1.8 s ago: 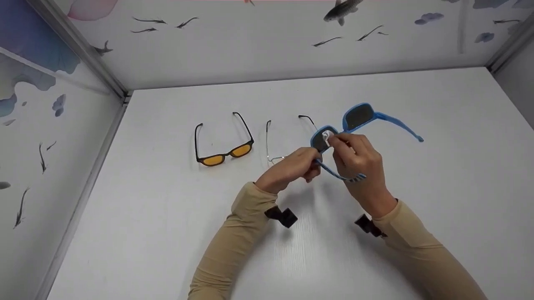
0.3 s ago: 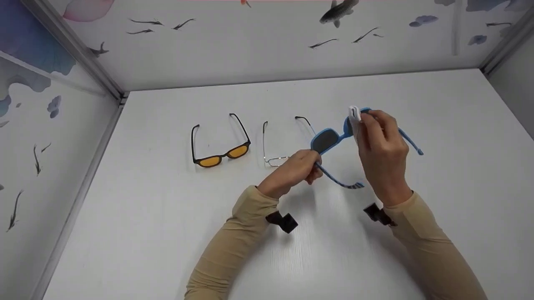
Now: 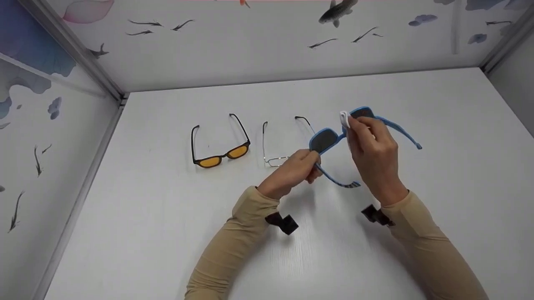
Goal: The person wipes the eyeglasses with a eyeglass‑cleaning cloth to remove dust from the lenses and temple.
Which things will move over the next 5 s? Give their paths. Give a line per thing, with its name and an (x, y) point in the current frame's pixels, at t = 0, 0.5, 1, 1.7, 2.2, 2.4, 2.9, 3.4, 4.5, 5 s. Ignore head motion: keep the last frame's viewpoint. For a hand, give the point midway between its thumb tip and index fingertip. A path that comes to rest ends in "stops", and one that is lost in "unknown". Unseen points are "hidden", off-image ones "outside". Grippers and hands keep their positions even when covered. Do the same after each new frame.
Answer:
blue-framed sunglasses: (343, 136) (340, 137) (343, 136) (346, 138) (340, 120) (336, 116) (343, 130) (345, 130) (344, 133) (340, 128)
white cleaning cloth: (345, 121) (351, 134) (349, 129) (359, 132) (355, 136) (348, 138) (342, 136) (357, 136) (376, 131) (372, 125)
left hand: (320, 163) (319, 165) (324, 167) (326, 170) (325, 155) (324, 151) (329, 164) stops
right hand: (351, 126) (357, 130) (354, 125) (363, 122) (361, 127) (357, 128) (348, 131) (366, 122) (386, 116) (378, 120)

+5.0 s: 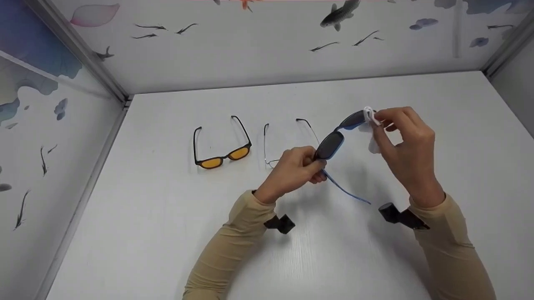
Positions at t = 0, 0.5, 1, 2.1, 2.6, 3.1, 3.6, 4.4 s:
blue-framed sunglasses: (340, 130) (346, 136) (343, 133) (339, 134) (329, 120) (320, 118) (308, 113) (317, 126)
white cleaning cloth: (371, 127) (347, 148) (348, 149) (342, 145) (374, 136) (403, 122) (370, 144) (359, 143)
left hand: (328, 166) (330, 171) (329, 168) (325, 166) (314, 154) (300, 148) (291, 143) (293, 147)
right hand: (377, 123) (351, 138) (352, 140) (348, 142) (385, 124) (422, 106) (378, 132) (370, 132)

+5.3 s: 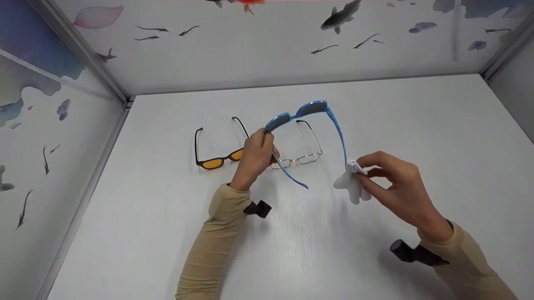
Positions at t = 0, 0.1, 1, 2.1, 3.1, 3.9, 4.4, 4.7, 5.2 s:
blue-framed sunglasses: (295, 117) (293, 116) (303, 120) (313, 131) (303, 120) (314, 119) (322, 126) (320, 128) (311, 118)
white cleaning cloth: (352, 182) (351, 182) (345, 159) (345, 136) (343, 164) (312, 174) (310, 160) (310, 156) (328, 180)
left hand: (277, 140) (275, 140) (284, 145) (299, 165) (289, 150) (299, 151) (308, 153) (309, 153) (298, 149)
right hand: (360, 176) (358, 175) (355, 147) (349, 129) (351, 162) (320, 177) (315, 156) (315, 153) (330, 177)

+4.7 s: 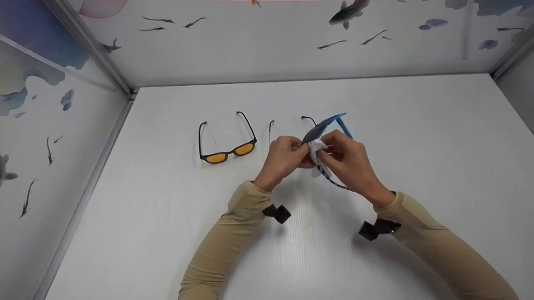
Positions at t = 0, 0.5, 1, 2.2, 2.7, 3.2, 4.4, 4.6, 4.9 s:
blue-framed sunglasses: (326, 124) (318, 114) (304, 113) (330, 131) (315, 121) (320, 105) (371, 163) stops
white cleaning cloth: (316, 152) (333, 177) (347, 199) (303, 171) (329, 187) (377, 160) (417, 142) (411, 145) (410, 149)
left hand: (314, 150) (304, 145) (292, 144) (311, 160) (302, 152) (311, 137) (343, 156) stops
right hand: (321, 149) (335, 174) (351, 192) (312, 167) (339, 186) (391, 155) (443, 134) (437, 137) (435, 141)

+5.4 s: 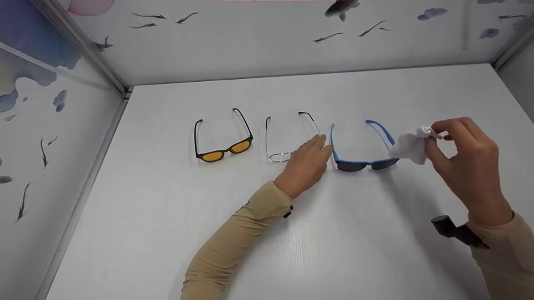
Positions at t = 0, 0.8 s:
white cleaning cloth: (411, 145) (332, 161)
left hand: (330, 155) (281, 146)
right hand: (433, 136) (338, 157)

